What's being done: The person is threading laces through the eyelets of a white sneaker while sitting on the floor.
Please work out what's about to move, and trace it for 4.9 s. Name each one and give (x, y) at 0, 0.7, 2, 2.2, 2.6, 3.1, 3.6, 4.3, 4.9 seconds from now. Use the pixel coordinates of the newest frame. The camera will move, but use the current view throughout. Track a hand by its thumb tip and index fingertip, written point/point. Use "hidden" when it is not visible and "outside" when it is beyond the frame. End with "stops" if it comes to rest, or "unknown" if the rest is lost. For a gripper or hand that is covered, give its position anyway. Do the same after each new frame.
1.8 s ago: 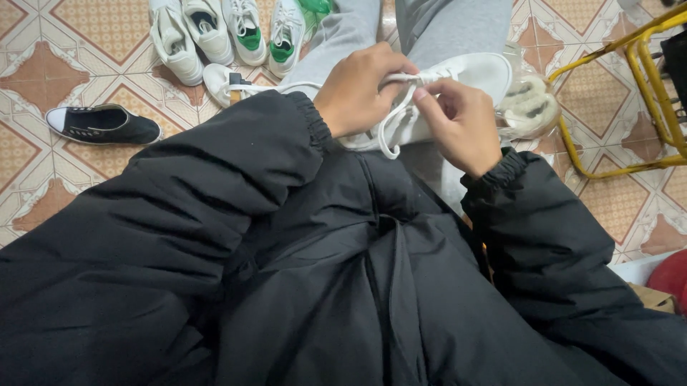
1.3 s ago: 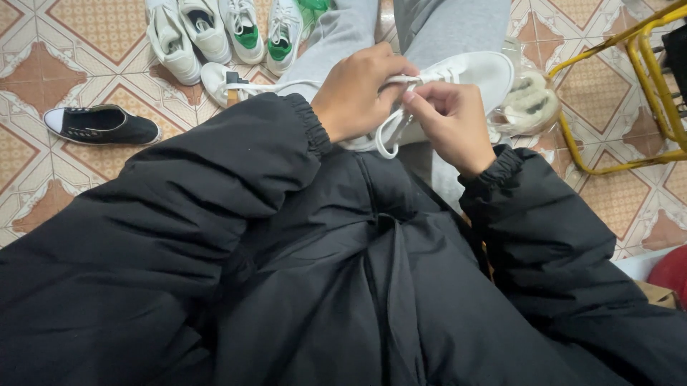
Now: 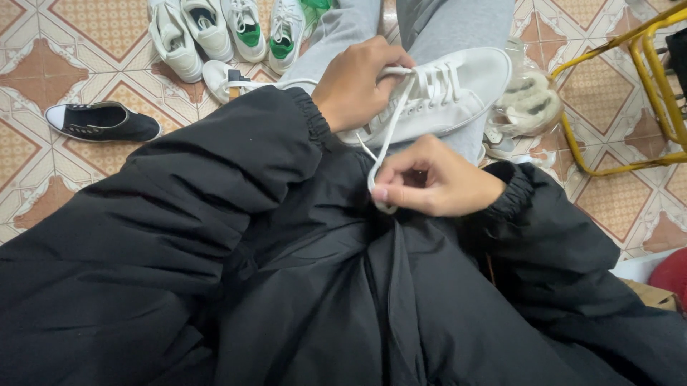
white shoelace: (391, 131) (392, 121) (396, 132) (394, 130) (388, 113) (390, 114) (391, 113) (398, 118) (397, 120)
right hand: (380, 195)/(386, 206) (396, 116)/(397, 134) (399, 171)/(409, 181) (396, 165)/(403, 177) (404, 105)/(397, 141) (402, 99)/(395, 127) (398, 100)/(401, 118) (406, 123)/(404, 132) (401, 137)/(407, 156)

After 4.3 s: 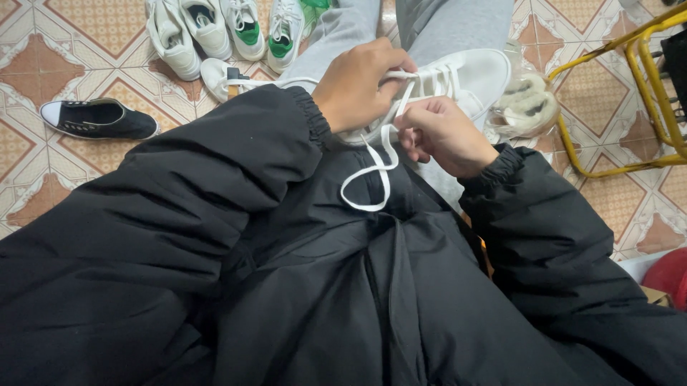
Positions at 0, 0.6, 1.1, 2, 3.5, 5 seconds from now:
white shoelace: (397, 118) (397, 120) (396, 121) (388, 115) (407, 93) (404, 104)
left hand: (394, 82)/(409, 73) (393, 82)/(409, 74) (393, 80)/(409, 76) (394, 89)/(400, 70) (398, 84)/(416, 29) (397, 86)/(410, 31)
right hand: (405, 123)/(403, 132) (400, 137)/(406, 156) (398, 143)/(405, 161) (385, 142)/(382, 148) (426, 85)/(432, 58) (416, 141)/(389, 134)

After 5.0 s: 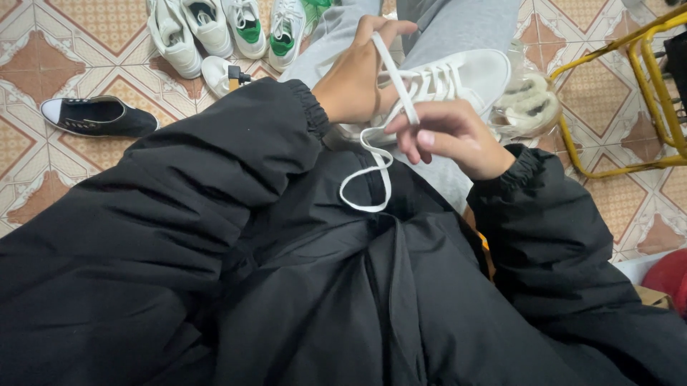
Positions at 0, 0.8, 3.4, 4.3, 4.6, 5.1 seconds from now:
white shoelace: (406, 102) (408, 130) (478, 19) (417, 59) stops
left hand: (398, 84)/(412, 28) (397, 84)/(404, 25) outside outside outside outside
right hand: (418, 139)/(390, 132) (431, 257)/(386, 235) unknown

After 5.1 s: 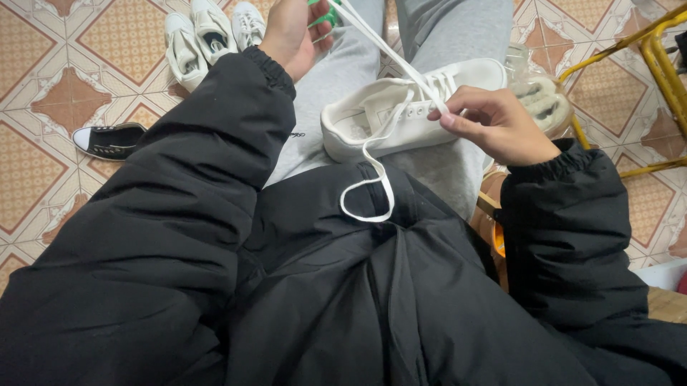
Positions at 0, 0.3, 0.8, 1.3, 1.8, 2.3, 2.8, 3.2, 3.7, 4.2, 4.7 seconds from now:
white shoelace: (414, 79) (412, 84) (410, 86) (408, 86) (407, 86) (407, 88) (406, 95) stops
left hand: outside outside outside/(330, 2) outside/(335, 5) (331, 7)/(339, 12) (334, 10)/(342, 12) (339, 15)/(344, 15) (343, 19)/(351, 17) (351, 27)/(357, 28) (356, 33)/(362, 34) (360, 39)/(366, 41)
right hand: (441, 121)/(432, 121) (438, 131)/(431, 122) (438, 124)/(434, 117) (436, 119)/(432, 119) (433, 121)/(428, 117) (430, 124)/(424, 118) stops

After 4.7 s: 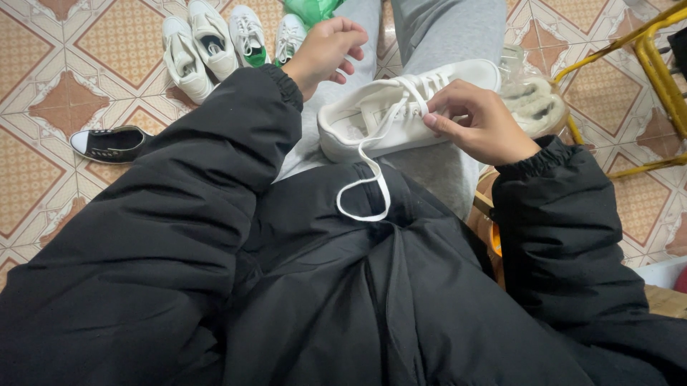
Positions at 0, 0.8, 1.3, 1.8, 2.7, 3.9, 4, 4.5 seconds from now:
white shoelace: (406, 94) (406, 94) (407, 94) (409, 96) (411, 106) stops
left hand: (360, 39)/(366, 41) (369, 53)/(373, 52) (378, 64)/(373, 71) (385, 97)/(366, 92) (396, 105)/(394, 105) (384, 108)/(378, 106) (380, 105)/(377, 104) (368, 72)/(362, 70)
right hand: (427, 122)/(429, 121) (430, 121)/(428, 116) (431, 120)/(429, 118) (429, 122)/(430, 119) (424, 114)/(425, 107) (424, 116)/(429, 113) stops

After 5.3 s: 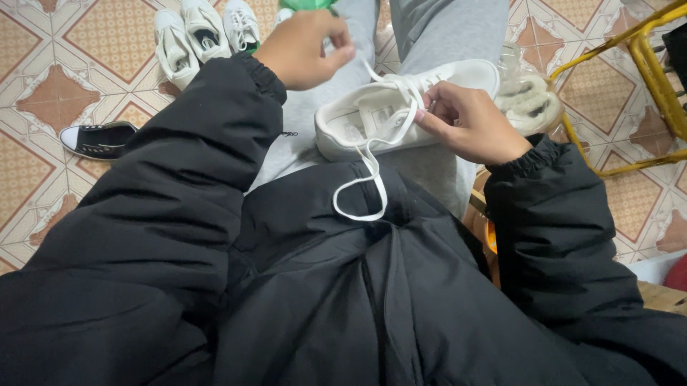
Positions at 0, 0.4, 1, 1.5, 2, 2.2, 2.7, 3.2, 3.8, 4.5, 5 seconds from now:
left hand: (347, 51)/(341, 51) (375, 76)/(379, 66) (394, 91)/(397, 90) (394, 86)/(396, 86) (388, 72)/(385, 75) (374, 49)/(370, 53) (341, 15)/(339, 24) (373, 74)/(388, 68) (388, 92)/(392, 90) (393, 84)/(394, 84) (392, 76)/(386, 75)

